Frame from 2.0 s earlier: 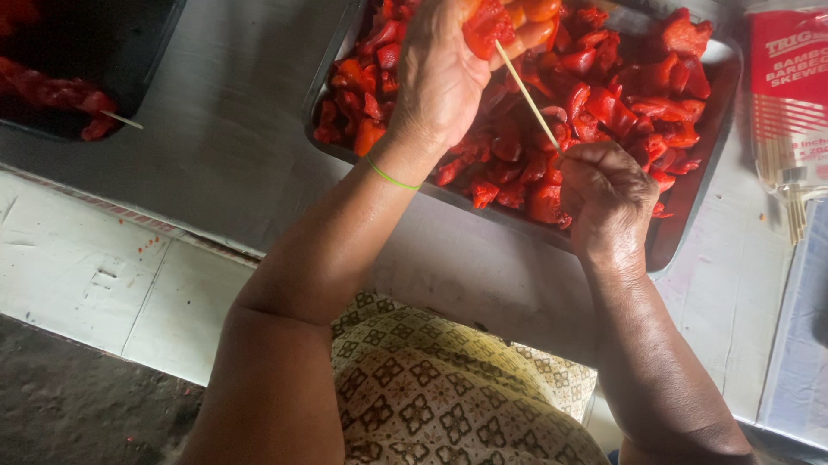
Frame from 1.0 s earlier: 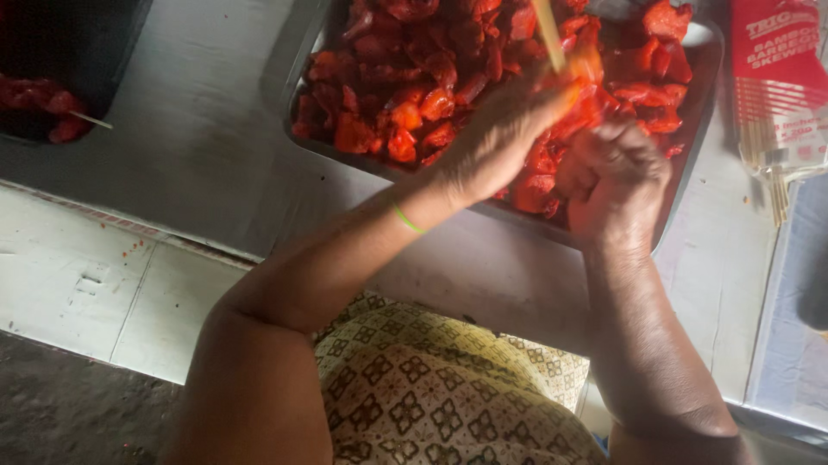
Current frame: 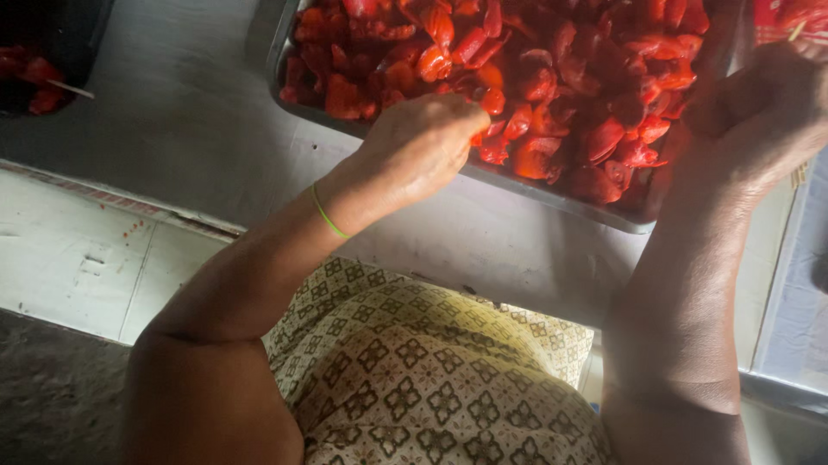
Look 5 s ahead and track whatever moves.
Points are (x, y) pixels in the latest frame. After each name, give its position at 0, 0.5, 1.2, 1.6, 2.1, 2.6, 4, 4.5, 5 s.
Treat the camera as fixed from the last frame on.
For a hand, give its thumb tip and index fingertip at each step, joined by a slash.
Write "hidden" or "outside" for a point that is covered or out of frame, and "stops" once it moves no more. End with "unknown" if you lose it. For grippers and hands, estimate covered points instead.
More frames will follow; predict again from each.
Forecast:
bamboo skewer: (797, 30) (794, 30) hidden hidden hidden hidden outside outside outside
red marinated meat piece: hidden hidden hidden hidden hidden hidden outside outside (610, 43)
left hand: (467, 135)/(471, 129) (416, 31)/outside (440, 146)/(438, 129) (357, 34)/(354, 19) (351, 92)/(344, 64) (378, 73)/(375, 59) unknown
right hand: (779, 52)/(773, 103) (760, 62)/(773, 102) (767, 76)/(768, 109) (778, 74)/(768, 105) (790, 73)/(772, 101) (812, 71)/(782, 98) (826, 72)/(824, 109) (793, 72)/(813, 95) (640, 98)/(638, 93)

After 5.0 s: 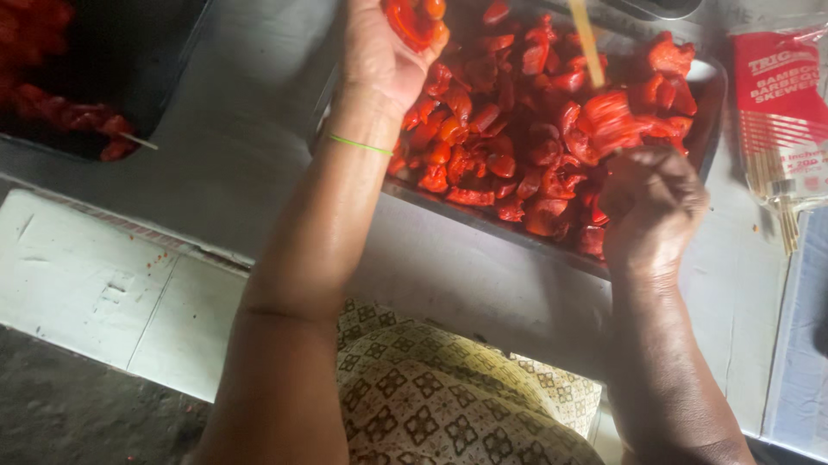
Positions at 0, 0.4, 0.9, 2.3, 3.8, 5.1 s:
bamboo skewer: (598, 80) (509, 99) (507, 108) (525, 112) (547, 92) (771, 141)
red marinated meat piece: (608, 123) (548, 142) (543, 144) (549, 146) (588, 133) (774, 134)
red marinated meat piece: (413, 21) (428, 29) hidden (508, 75) (555, 80) hidden
right hand: (636, 168)/(634, 163) (589, 178)/(579, 179) (578, 178)/(570, 178) (572, 180)/(567, 179) (587, 174)/(586, 167) (755, 163)/(772, 193)

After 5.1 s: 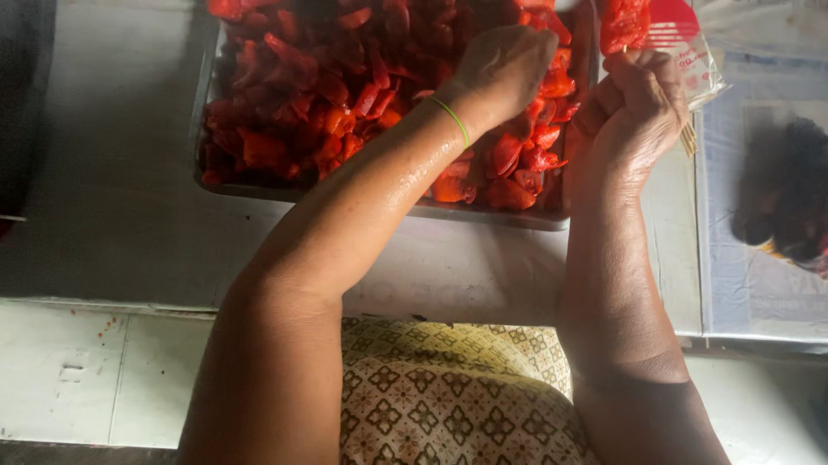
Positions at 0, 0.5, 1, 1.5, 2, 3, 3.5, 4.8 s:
bamboo skewer: (625, 32) outside (387, 52) (386, 59) (386, 58) (366, 68) (371, 67) (400, 33)
red marinated meat piece: (625, 23) (532, 30) (442, 92) (438, 97) (438, 97) (424, 100) (436, 106) (428, 81)
red marinated meat piece: hidden outside (396, 61) (394, 68) (393, 67) (379, 77) (386, 80) (390, 11)
red marinated meat piece: hidden outside outside outside (290, 3) (293, 27) (306, 26) outside
left hand: (528, 60)/(535, 52) outside outside outside outside outside outside (403, 30)/(423, 8)
right hand: (618, 60)/(640, 87) (552, 76)/(572, 65) (483, 115)/(477, 115) (480, 115)/(472, 114) (476, 116)/(472, 118) (473, 125)/(461, 127) (466, 126)/(464, 126) (460, 121)/(453, 110)

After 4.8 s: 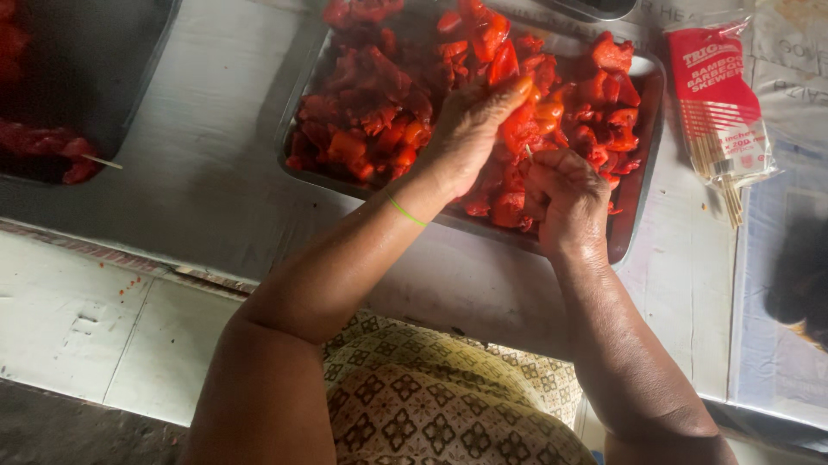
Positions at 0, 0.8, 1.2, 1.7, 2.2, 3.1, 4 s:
bamboo skewer: (506, 84) (516, 104) (614, 114) (746, 127) (735, 111) (723, 100) (681, 32)
red marinated meat piece: (521, 129) (533, 139) (588, 130) (658, 117) (738, 104) (723, 95) (670, 99)
red marinated meat piece: (503, 65) (513, 99) hidden hidden hidden hidden (680, 40)
red marinated meat piece: (486, 28) (504, 61) hidden hidden hidden hidden outside
left hand: (519, 84)/(534, 70) (492, 40)/(503, 31) (587, 162)/(597, 150) (615, 224)/(610, 225) (575, 223)/(584, 214) unknown
right hand: (538, 170)/(532, 159) (563, 174)/(554, 167) (771, 145)/(766, 155) (749, 143)/(743, 151) (734, 139)/(733, 148) (720, 139)/(729, 163) (675, 151)/(689, 167)

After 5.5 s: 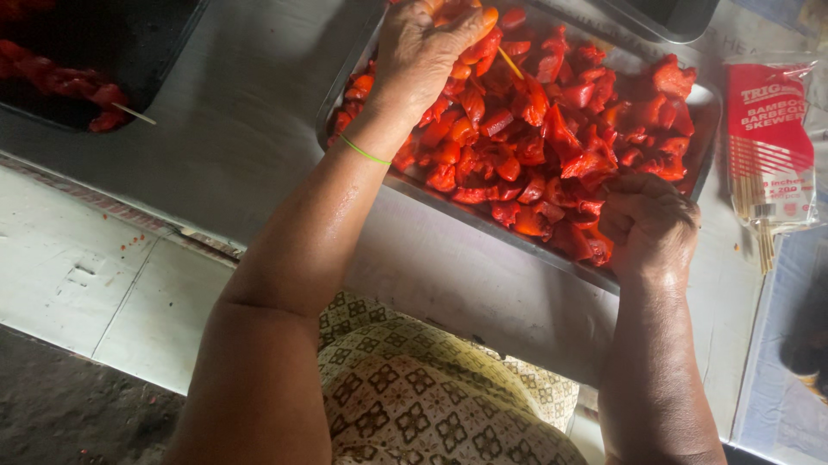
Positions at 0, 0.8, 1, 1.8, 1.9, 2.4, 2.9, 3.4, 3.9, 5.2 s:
bamboo skewer: (546, 110) (546, 124) (547, 123) (558, 97) (545, 91) (377, 93) (330, 101) (266, 20) (215, 73) hidden
red marinated meat piece: (586, 160) (581, 173) (582, 174) (583, 155) (572, 149) (424, 142) (371, 143) (308, 56) (247, 91) hidden
red marinated meat piece: (559, 128) (555, 135) (556, 135) (558, 110) (541, 106) (335, 123) (261, 127) (180, 40) (134, 89) hidden
red marinated meat piece: (530, 99) (530, 102) (529, 103) (525, 64) (501, 57) (258, 98) (143, 116) (93, 24) (59, 86) hidden
red marinated meat piece: (479, 46) (497, 64) (502, 72) (518, 21) (498, 10) (281, 45) (191, 61) outside (92, 65) hidden
left hand: (487, 13)/(483, 7) (506, 28)/(503, 26) (518, 43)/(512, 32) outside outside (141, 71)/(190, 34) (116, 55)/(182, 38) outside outside (204, 167)/(195, 152)
right hand: (619, 195)/(617, 184) (609, 198)/(609, 189) (608, 200)/(608, 191) (610, 184)/(605, 175) (603, 179)/(596, 165) (449, 162)/(447, 169) (377, 162)/(372, 164) (304, 86)/(307, 84) (241, 111)/(244, 111) (797, 154)/(808, 142)

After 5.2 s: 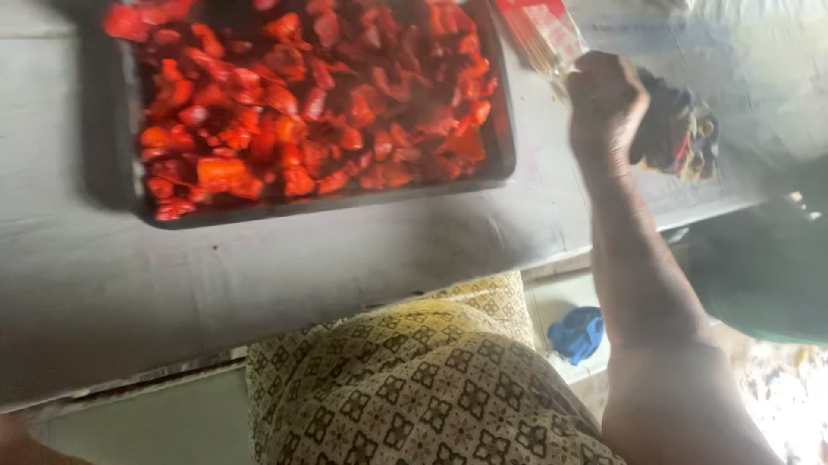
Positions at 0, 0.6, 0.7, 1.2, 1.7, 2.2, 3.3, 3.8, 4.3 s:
bamboo skewer: hidden hidden hidden hidden hidden (574, 117) (657, 99) (417, 14) (380, 76)
red marinated meat piece: hidden hidden hidden hidden hidden hidden (301, 67) (291, 33) (284, 24)
left hand: (14, 315)/outside (166, 193)/(158, 174) (172, 172)/(163, 149) (262, 139)/(255, 117) (327, 147)/(319, 123) (328, 167)/(328, 146) (284, 43)/(291, 48) (278, 25)/(283, 20) (261, 3)/(272, 9)
right hand: (579, 80)/(582, 69) (609, 142)/(609, 146) (603, 144)/(603, 147) (624, 168)/(620, 171) (593, 135)/(591, 132) (604, 137)/(602, 144) (657, 174)/(667, 186) (488, 104)/(482, 112) (456, 127)/(449, 125)

